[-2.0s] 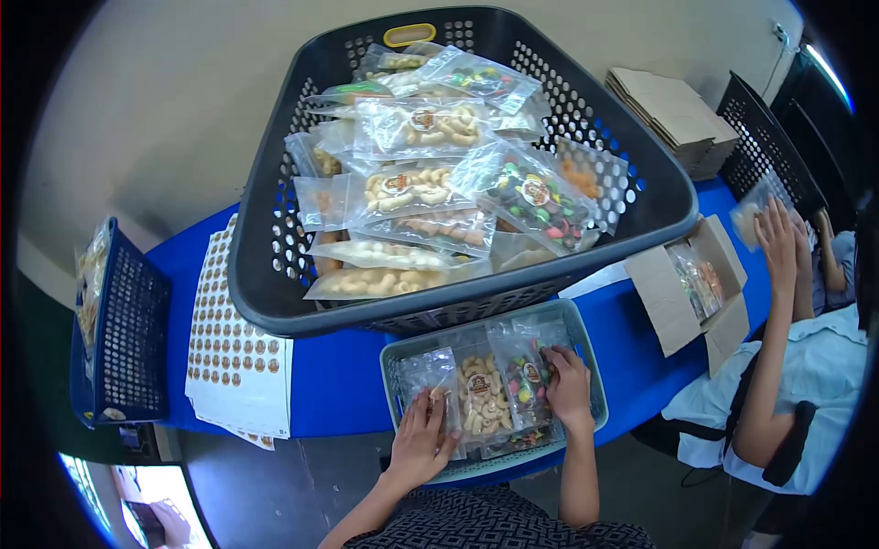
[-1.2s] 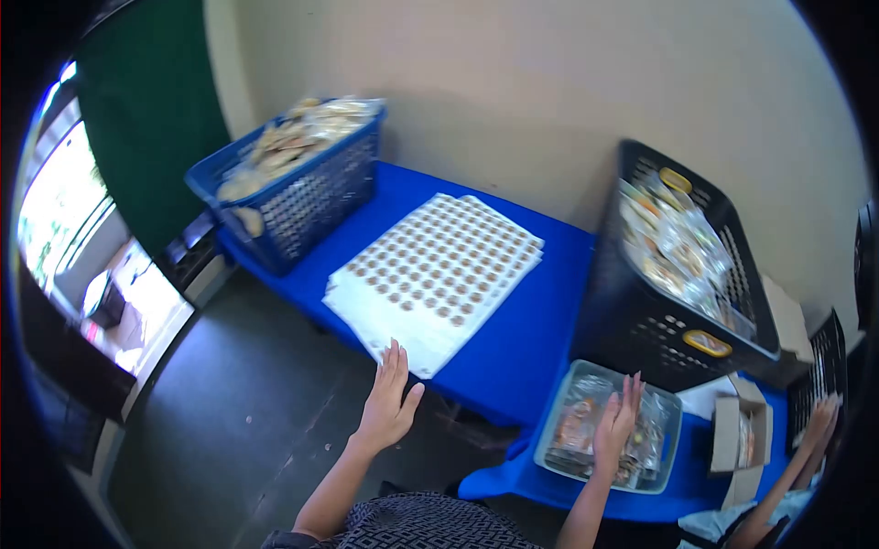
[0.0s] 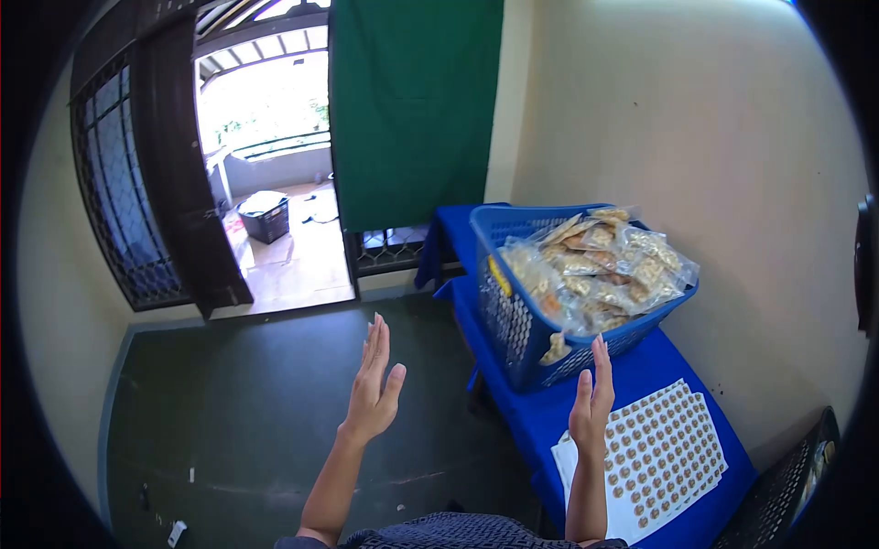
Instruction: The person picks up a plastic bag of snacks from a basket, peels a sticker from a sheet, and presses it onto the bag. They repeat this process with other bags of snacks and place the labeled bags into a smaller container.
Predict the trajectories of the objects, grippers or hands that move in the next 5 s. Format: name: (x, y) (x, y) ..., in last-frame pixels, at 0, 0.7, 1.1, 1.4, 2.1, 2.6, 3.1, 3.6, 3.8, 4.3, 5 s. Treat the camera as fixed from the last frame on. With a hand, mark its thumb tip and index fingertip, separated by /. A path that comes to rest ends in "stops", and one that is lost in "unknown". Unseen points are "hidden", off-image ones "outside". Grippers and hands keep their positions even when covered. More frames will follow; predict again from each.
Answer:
clear zip bag of orange snack balls: hidden hidden (579, 236) (599, 243) (648, 332) (621, 271) (598, 373) (620, 409) (631, 404) (614, 412) (581, 485)
round brown logo sticker: hidden hidden hidden hidden hidden hidden (620, 490) (620, 485) (663, 456) (610, 410) (559, 491)
right hand: (586, 372)/(596, 345) (630, 310)/(638, 295) (642, 318)/(646, 312) (627, 418)/(636, 418) (592, 357)/(616, 366) (654, 430)/(656, 432) (626, 490)/(628, 492) (629, 485)/(626, 485) (668, 462)/(664, 459) (613, 418)/(621, 421) (564, 493)/(569, 497)

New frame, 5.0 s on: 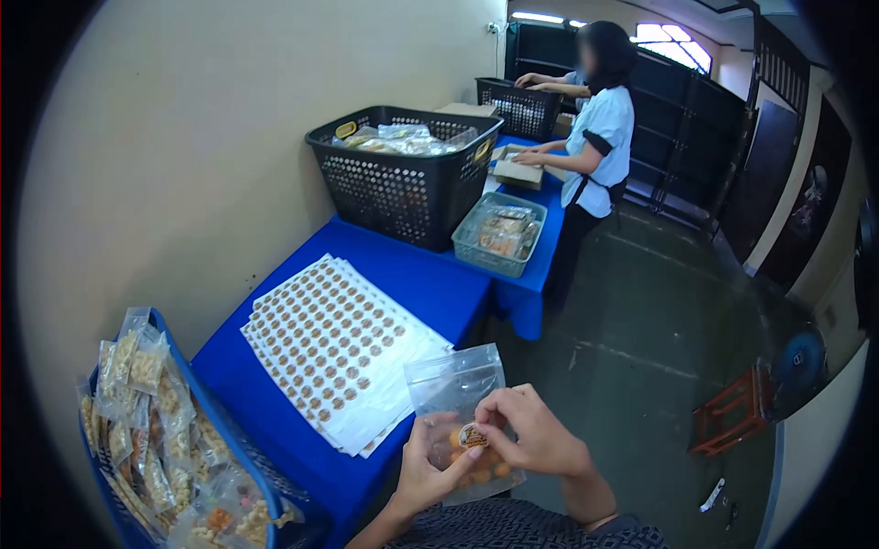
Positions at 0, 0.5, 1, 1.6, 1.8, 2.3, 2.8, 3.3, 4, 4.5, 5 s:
clear zip bag of orange snack balls: (464, 423) (580, 344) (620, 310) (559, 225) (544, 215) (507, 194) (481, 206) (478, 215) (455, 220) (493, 209) (504, 188)
round brown logo sticker: (472, 436) (586, 371) (620, 331) (559, 243) (548, 230) hidden hidden hidden (462, 237) (498, 223) (508, 200)
left hand: (479, 451)/(450, 419) (586, 381)/(561, 358) (621, 338)/(610, 323) (559, 245)/(551, 239) (544, 235)/(535, 229) (523, 208)/(504, 204) (489, 218)/(484, 224) (482, 227)/(474, 235) (441, 228)/(431, 229) (486, 213)/(481, 221) (516, 199)/(495, 192)
right hand: (479, 432)/(482, 425) (588, 368)/(602, 328) (619, 329)/(608, 318) (559, 241)/(555, 236) (542, 228)/(539, 225) (509, 203)/(507, 209) (489, 217)/(486, 224) (478, 220)/(480, 229) (466, 237)/(445, 232) (489, 211)/(481, 211) (496, 193)/(493, 195)

